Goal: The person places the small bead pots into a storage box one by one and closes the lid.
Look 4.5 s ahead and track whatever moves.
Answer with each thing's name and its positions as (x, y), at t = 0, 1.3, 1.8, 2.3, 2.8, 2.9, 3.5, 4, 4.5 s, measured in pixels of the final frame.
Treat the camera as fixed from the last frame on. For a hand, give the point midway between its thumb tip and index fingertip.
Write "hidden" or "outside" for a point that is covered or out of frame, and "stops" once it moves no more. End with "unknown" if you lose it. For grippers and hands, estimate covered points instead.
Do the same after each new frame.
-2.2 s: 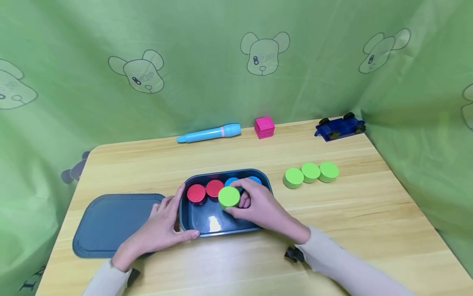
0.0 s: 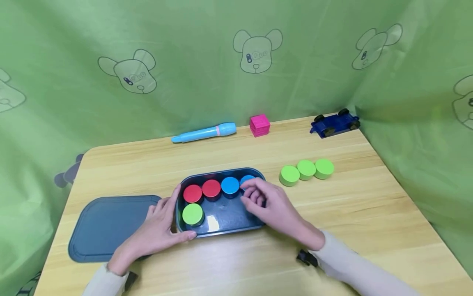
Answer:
green-lidded bead pot: (324, 169) (324, 169) (325, 169) (328, 169) (328, 167) (324, 168) (286, 184) (246, 198) (222, 208)
right hand: (253, 195) (337, 166) (334, 168) (337, 168) (337, 166) (333, 168) (296, 184) (256, 199) (232, 209)

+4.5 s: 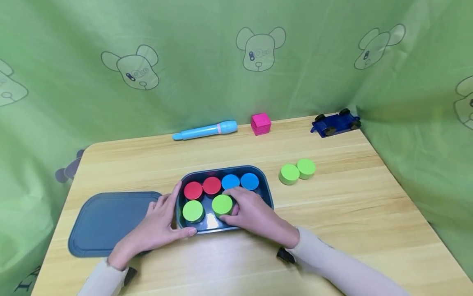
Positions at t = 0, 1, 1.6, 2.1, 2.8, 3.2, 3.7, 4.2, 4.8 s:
green-lidded bead pot: (222, 206) (212, 206) stops
right hand: (233, 206) (232, 203) (235, 201) (259, 186) (300, 170) (315, 166) (316, 167) (318, 169) (320, 164)

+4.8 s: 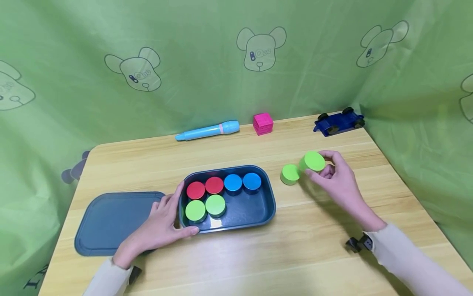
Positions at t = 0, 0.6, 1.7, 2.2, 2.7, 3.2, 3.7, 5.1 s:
green-lidded bead pot: (313, 163) (279, 175) (236, 202) stops
right hand: (322, 163) (290, 176) (248, 202) (249, 202) (250, 198) (272, 183) (300, 170) (297, 174)

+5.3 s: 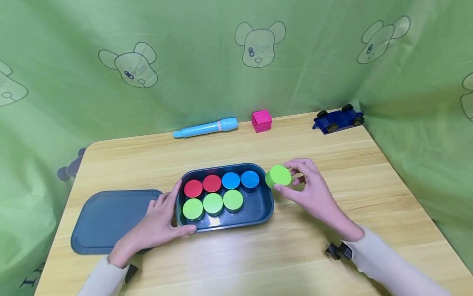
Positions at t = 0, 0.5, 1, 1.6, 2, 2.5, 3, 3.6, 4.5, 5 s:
green-lidded bead pot: (279, 177) (260, 189) (255, 197) (253, 199) stops
dark blue storage box lid: (118, 221) (118, 221) (118, 221) (118, 221) (118, 221) (118, 221) (118, 221) (121, 221) (118, 218) (120, 208)
left hand: (201, 202) (201, 201) (201, 202) (201, 201) (201, 202) (191, 202) (137, 205) (97, 217) (89, 218) (87, 209)
right hand: (289, 176) (270, 188) (265, 196) (266, 200) (264, 198) (269, 192) (270, 192) (271, 191) stops

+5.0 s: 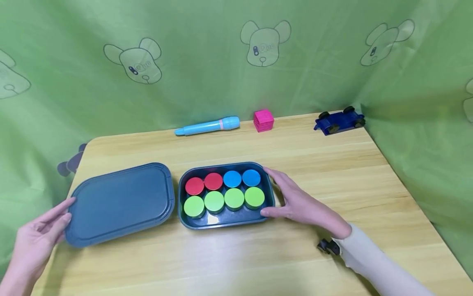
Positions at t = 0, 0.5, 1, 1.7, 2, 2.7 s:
dark blue storage box lid: (120, 204) (145, 193) (184, 189) (224, 179) (229, 169) (226, 185)
left hand: (88, 204) (113, 192) (152, 184) (185, 176) (190, 177) (193, 181)
right hand: (273, 187) (261, 173) (242, 173) (282, 163) (292, 166) (283, 174)

